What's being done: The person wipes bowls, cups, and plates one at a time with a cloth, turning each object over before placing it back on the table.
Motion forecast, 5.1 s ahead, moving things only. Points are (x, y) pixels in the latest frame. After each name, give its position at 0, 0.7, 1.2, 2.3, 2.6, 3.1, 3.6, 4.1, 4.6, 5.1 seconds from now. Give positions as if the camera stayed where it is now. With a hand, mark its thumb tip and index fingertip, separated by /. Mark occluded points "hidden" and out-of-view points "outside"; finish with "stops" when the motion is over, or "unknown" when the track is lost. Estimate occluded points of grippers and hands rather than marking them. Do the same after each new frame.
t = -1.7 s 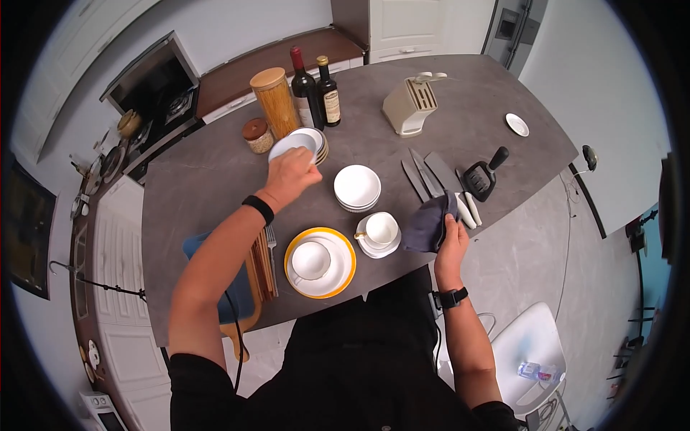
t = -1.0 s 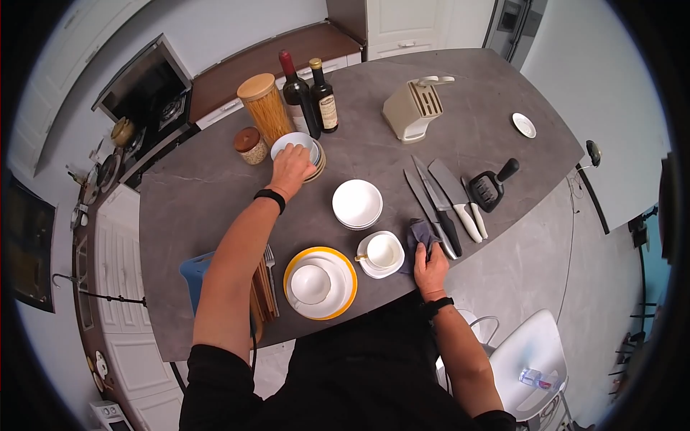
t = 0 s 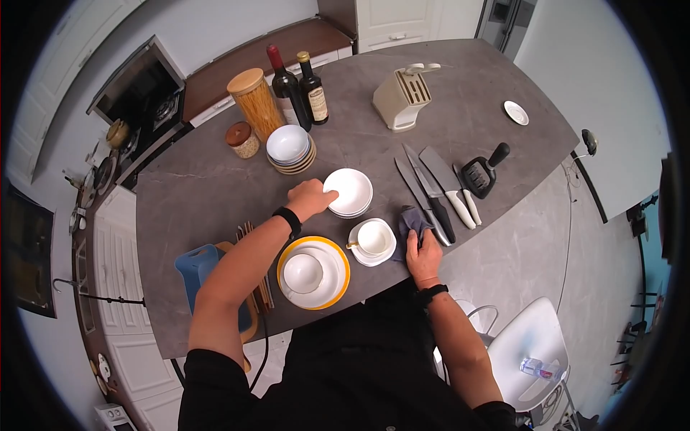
dark gray cloth: (411, 226) (377, 185) (351, 230) (346, 261) (337, 270) (352, 270) (340, 293) (362, 267) (305, 277) (324, 253)
white bowl with floral print: (347, 190) (355, 204) (351, 210) (345, 235) (343, 245) (335, 251) (327, 290) (332, 305) (338, 302) (344, 298)
left hand: (333, 195)/(318, 200) (338, 201)/(326, 222) (335, 221)/(329, 211) (336, 233)/(336, 238) (329, 242)/(339, 247) (335, 259)/(325, 242) (312, 248)/(325, 272) (297, 267)/(318, 281) (308, 277)/(317, 267) (354, 337)/(332, 338)
right hand: (412, 231)/(420, 241) (381, 214)/(392, 214) (344, 256)/(355, 245) (339, 285)/(346, 273) (334, 297)/(341, 284) (329, 297)/(341, 282) (331, 326)/(331, 306) (355, 290)/(348, 274) (320, 318)/(312, 286) (372, 256)/(341, 263)

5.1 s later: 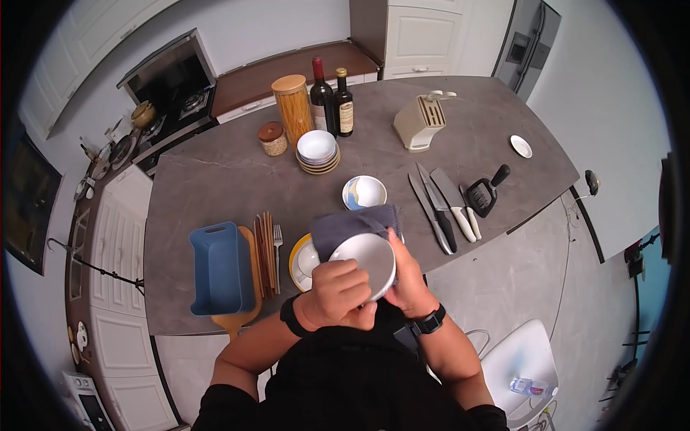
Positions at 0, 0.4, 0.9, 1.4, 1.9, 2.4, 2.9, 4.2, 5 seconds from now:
dark gray cloth: (350, 224) (377, 228) (326, 261) (365, 234) (383, 279) (374, 253) (438, 224) (424, 227) (436, 213)
white bowl with floral print: (363, 265) (360, 258) (366, 291) (352, 266) (355, 253) (329, 191) (314, 140) stops
left hand: (371, 296)/(351, 296) (368, 273)/(365, 271) (369, 326)/(363, 315) (370, 289)/(364, 282) (361, 286)/(356, 280) (344, 218)/(334, 213) (324, 161)/(321, 154) (356, 179)/(345, 175) (348, 187)/(337, 202)
right hand: (391, 230)/(364, 235) (378, 246)/(372, 238) (379, 248)/(355, 253) (376, 254)/(364, 258) (389, 241)/(363, 242) (391, 245)/(383, 241) (428, 232)/(434, 223) (420, 237)/(427, 230) (430, 219)/(432, 207)

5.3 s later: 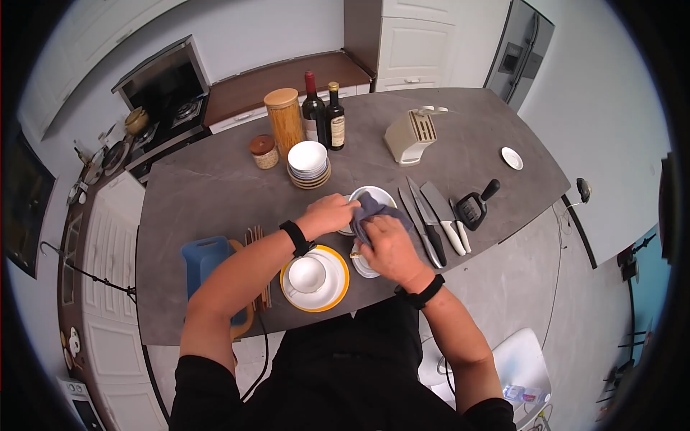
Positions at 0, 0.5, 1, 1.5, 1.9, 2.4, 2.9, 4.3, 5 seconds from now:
dark gray cloth: (372, 212) (370, 230) (348, 257) (340, 273) (334, 283) (330, 286) (330, 288) (365, 289) (327, 261)
bowl with blue pattern inside: (370, 205) (369, 215) (348, 243) (339, 259) (335, 269) (334, 274) (335, 273) (330, 309) (346, 298)
left hand: (355, 205)/(340, 215) (360, 223)/(358, 215) (335, 236)/(342, 242) (327, 251)/(335, 252) (321, 254)/(328, 258) (316, 261)/(331, 257) (315, 266)/(328, 253) (313, 274)/(319, 295) (326, 269)/(332, 262)
right hand: (367, 242)/(370, 225) (358, 251)/(365, 238) (351, 285)/(347, 268) (350, 299)/(343, 286) (343, 307)/(336, 292) (340, 311)/(332, 295) (335, 314)/(329, 299) (350, 311)/(342, 292) (328, 296)/(334, 272)

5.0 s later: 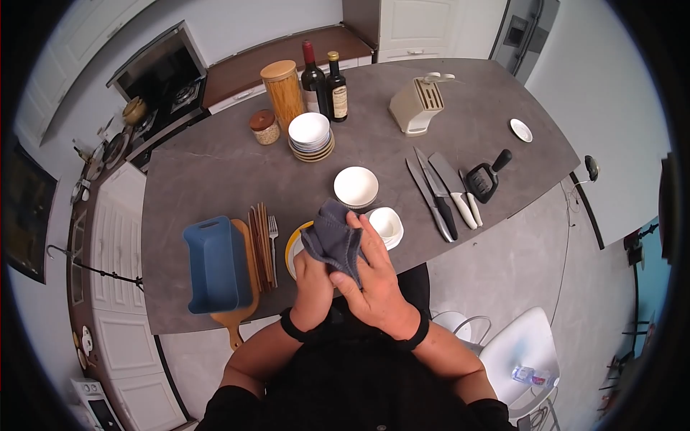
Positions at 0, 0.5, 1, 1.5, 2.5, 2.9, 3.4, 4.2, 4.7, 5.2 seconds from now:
dark gray cloth: (332, 236) (335, 232) (363, 225) (316, 256) (395, 253) (405, 265) (449, 211) (438, 200) (445, 183) (358, 215)
bowl with blue pattern inside: (354, 277) (365, 268) (351, 256) (368, 261) (351, 264) (366, 265) (421, 191) (406, 197) stops
ribbed cream bowl with dark rim: (356, 186) (356, 186) (356, 186) (356, 186) (356, 186) (356, 186) (356, 186) (357, 188) (364, 171) (366, 199)
left hand: (331, 245)/(338, 237) (365, 299)/(348, 290) (370, 271)/(359, 272) (380, 297)/(367, 298) (356, 295)/(349, 295) (368, 298)/(363, 293) (334, 190)/(321, 196) (345, 189)/(340, 197) (348, 181)/(348, 187) (352, 194)/(352, 200)
right hand: (334, 275)/(339, 248) (384, 226)/(358, 234) (374, 241)/(361, 243) (370, 259)/(356, 247) (385, 248)/(391, 261) (393, 253)/(403, 260) (442, 197)/(448, 208) (423, 200)/(431, 208) (435, 177)/(441, 178) (360, 240)/(365, 226)

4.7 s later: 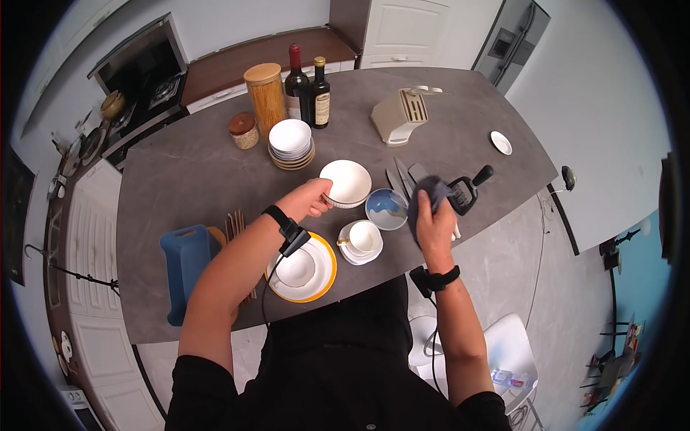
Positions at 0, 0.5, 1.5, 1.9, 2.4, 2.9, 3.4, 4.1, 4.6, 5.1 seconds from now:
dark gray cloth: (428, 199) (341, 231) (344, 259) (351, 263) (348, 285) (370, 291) (387, 287) (376, 259) (344, 253) (356, 237)
ribbed cream bowl with dark rim: (345, 183) (348, 215) (353, 238) (351, 247) (331, 283) (335, 313) (340, 280) (338, 296) (349, 290) (360, 282)
left hand: (329, 193)/(329, 198) (334, 209)/(334, 213) (335, 228)/(333, 232) (339, 247)/(335, 229) (320, 243)/(329, 254) (317, 268)/(322, 283) (296, 245)/(324, 245) (307, 252)/(326, 260) (317, 259)/(333, 268) (365, 302)/(347, 308)
right hand: (418, 194)/(424, 194) (343, 255)/(349, 242) (334, 283)/(338, 265) (333, 286)/(341, 269) (334, 311)/(340, 294) (356, 314)/(338, 289) (366, 306)/(353, 267) (379, 263)/(368, 257) (334, 295)/(338, 258) (389, 252)/(367, 236)

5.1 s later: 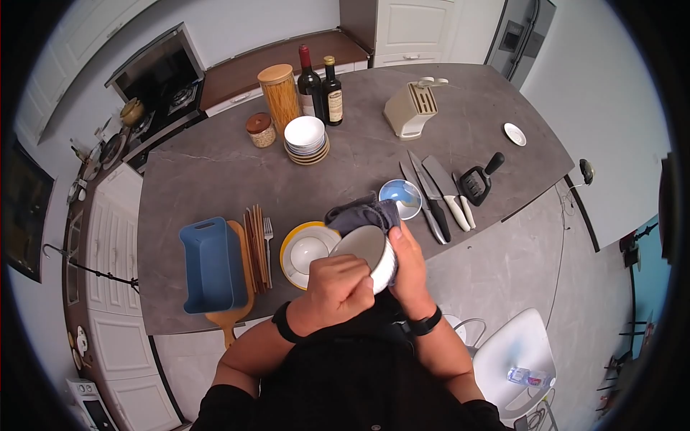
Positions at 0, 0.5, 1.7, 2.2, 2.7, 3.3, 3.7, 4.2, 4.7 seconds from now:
dark gray cloth: (362, 217) (356, 225) (355, 231) (319, 254) (397, 268) (400, 290) (395, 195) (375, 174) (367, 169)
ribbed cream bowl with dark rim: (363, 258) (379, 255) (367, 262) (363, 244) (348, 241) (359, 258) (373, 148) (359, 141) (353, 136)
left hand: (369, 278)/(352, 285) (371, 276)/(351, 274) (372, 277)/(359, 276) (375, 279)/(363, 279) (362, 277)/(352, 278) (364, 292)/(360, 288) (307, 297)/(300, 294) (297, 297)/(290, 297) (300, 300)/(289, 299)
right hand: (394, 230)/(374, 217) (403, 228)/(385, 231) (398, 237)/(374, 236) (397, 236)/(374, 232) (405, 242)/(391, 242) (389, 254)/(400, 259) (398, 157)/(408, 166) (381, 146)/(389, 153) (371, 142)/(381, 149)

